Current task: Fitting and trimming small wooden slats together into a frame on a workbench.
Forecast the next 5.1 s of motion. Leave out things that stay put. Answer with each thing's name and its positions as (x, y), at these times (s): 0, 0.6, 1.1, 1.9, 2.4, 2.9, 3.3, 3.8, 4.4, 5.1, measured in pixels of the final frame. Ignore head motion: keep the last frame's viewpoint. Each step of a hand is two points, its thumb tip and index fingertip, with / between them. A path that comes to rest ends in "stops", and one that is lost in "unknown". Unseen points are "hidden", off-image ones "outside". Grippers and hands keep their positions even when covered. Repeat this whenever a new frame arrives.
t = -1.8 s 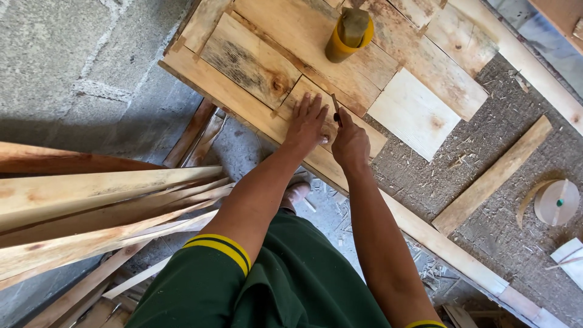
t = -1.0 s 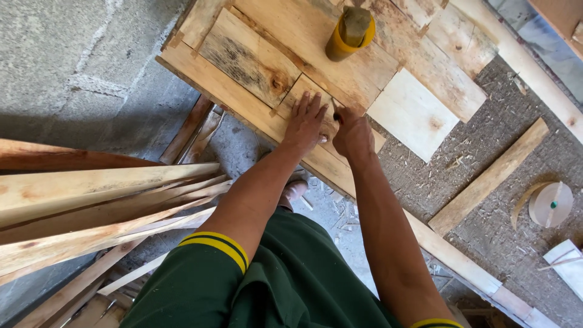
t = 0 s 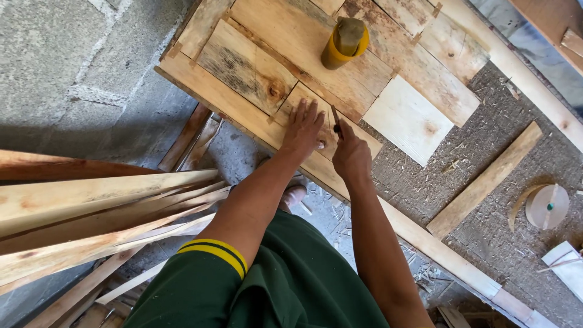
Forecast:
red utility knife: (338, 125) (333, 119) (333, 122) (383, 146) (377, 147) (391, 146) (390, 148) (388, 148) (392, 145) (405, 171)
left hand: (322, 145)/(322, 110) (321, 146)/(323, 110) (322, 145)/(323, 111) (321, 144)/(323, 110) (324, 145)/(320, 107) (321, 147)/(324, 110) (321, 147)/(324, 110) (322, 146)/(331, 112) (322, 147)/(328, 112) (320, 126)/(316, 98)
right hand: (339, 140)/(340, 120) (336, 135)/(335, 116) (339, 135)/(332, 118) (369, 158)/(381, 148) (369, 157)/(377, 148) (371, 153)/(380, 152) (370, 154)/(381, 153) (374, 153)/(379, 154) (377, 152)/(380, 159) (387, 173)/(387, 177)

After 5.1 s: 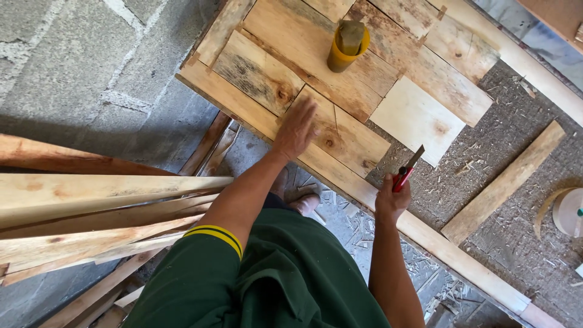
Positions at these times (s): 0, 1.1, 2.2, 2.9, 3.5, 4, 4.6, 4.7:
red utility knife: (405, 172) (387, 177) (301, 107) (290, 67) (269, 48) (252, 41) (254, 44) (254, 45)
left hand: (320, 129)/(315, 101) (283, 91)/(279, 68) (266, 65)/(260, 38) (264, 65)/(262, 43) (265, 62)/(249, 47) (260, 62)/(251, 54) stops
right hand: (388, 174)/(388, 178) (374, 182)/(379, 181) (298, 112)/(303, 106) (292, 76)/(293, 61) (282, 64)/(272, 39) (267, 55)/(253, 33) stops

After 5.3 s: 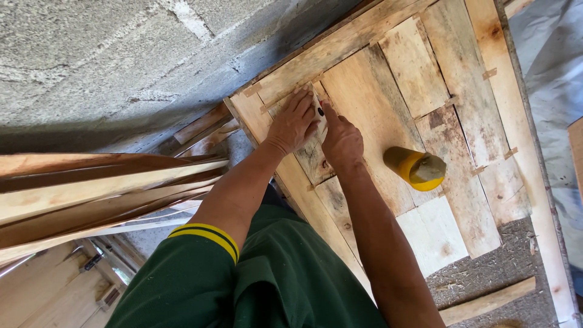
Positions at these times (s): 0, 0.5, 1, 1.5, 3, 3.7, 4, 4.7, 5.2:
red utility knife: (322, 108) (326, 114) (334, 130) (338, 141) (361, 176) (365, 174) (333, 119) (325, 112) (328, 118)
left hand: (318, 124)/(312, 105) (317, 124)/(312, 105) (319, 123)/(312, 106) (326, 138)/(311, 107) stops
right hand: (331, 130)/(327, 102) (334, 134)/(329, 111) (342, 149)/(338, 128) (345, 160)/(342, 137) (373, 196)/(363, 173) (377, 193)/(369, 169) (339, 136)/(338, 111) (334, 131)/(330, 105) (337, 136)/(332, 112)

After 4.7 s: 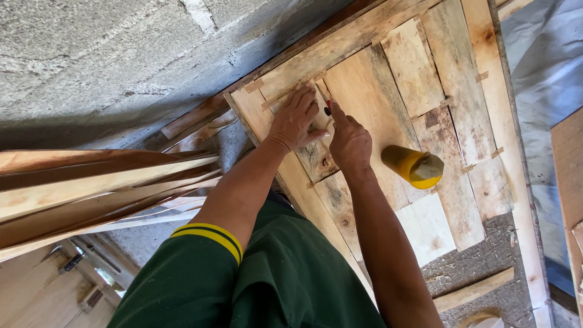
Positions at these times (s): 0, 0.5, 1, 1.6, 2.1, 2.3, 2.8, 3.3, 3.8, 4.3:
red utility knife: (329, 108) (331, 114) (338, 134) (348, 152) (362, 180) (365, 141) (356, 96) (356, 107) (359, 109) (359, 138)
left hand: (327, 135)/(313, 102) (327, 134)/(313, 104) (327, 135)/(322, 97) (325, 134)/(321, 99) (325, 132)/(320, 98) (326, 133)/(318, 101) (322, 134)/(317, 102) (328, 136)/(316, 97) (329, 137)/(321, 99) (319, 116)/(322, 100)
right hand: (337, 127)/(334, 101) (340, 132)/(335, 108) (347, 149)/(341, 129) (358, 168)/(351, 148) (363, 192)/(363, 166) (359, 164)/(350, 148) (335, 113)/(338, 111) (350, 128)/(348, 121) (350, 129)/(352, 125) (327, 149)/(335, 153)

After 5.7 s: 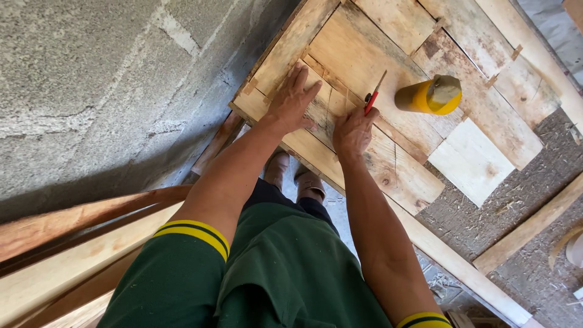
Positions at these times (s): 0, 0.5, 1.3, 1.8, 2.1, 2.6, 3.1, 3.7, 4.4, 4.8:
red utility knife: (373, 99) (336, 121) (324, 118) (320, 141) (325, 144) (308, 137) (302, 122) (305, 146) (308, 146) (315, 154)
thin wood sliver: (346, 102) (327, 117) (295, 141) (295, 141) (295, 141) (295, 141) (295, 141) (295, 141) hidden hidden
left hand: (314, 128)/(320, 80) (312, 127)/(319, 80) (309, 124)/(316, 77) (309, 125)/(317, 76) (310, 126)/(309, 79) (296, 95)/(309, 79) (293, 91)/(302, 74) (293, 92)/(303, 73) (305, 102)/(302, 75) (309, 100)/(306, 73)
right hand: (343, 115)/(353, 115) (331, 146)/(331, 122) (319, 150)/(325, 117) (322, 173)/(324, 142) (326, 174)/(332, 141) (313, 161)/(313, 134) (308, 147)/(305, 118) (313, 170)/(306, 139) (317, 169)/(309, 141) (324, 179)/(316, 151)

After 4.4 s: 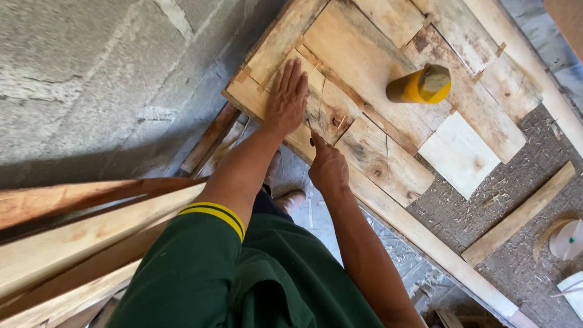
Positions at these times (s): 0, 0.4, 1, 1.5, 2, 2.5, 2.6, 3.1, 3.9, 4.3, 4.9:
red utility knife: (312, 137) (320, 145) (324, 140) (315, 120) (314, 119) (322, 141) (321, 143) (324, 152) (316, 125) (317, 129) (323, 148)
right hand: (322, 159)/(314, 132) (330, 169)/(321, 141) (330, 158)/(326, 134) (324, 140)/(319, 115) (327, 141)/(315, 115) (329, 162)/(321, 139) (331, 160)/(321, 136) (333, 174)/(322, 151) (324, 146)/(320, 122) (329, 156)/(319, 125) (334, 169)/(322, 143)

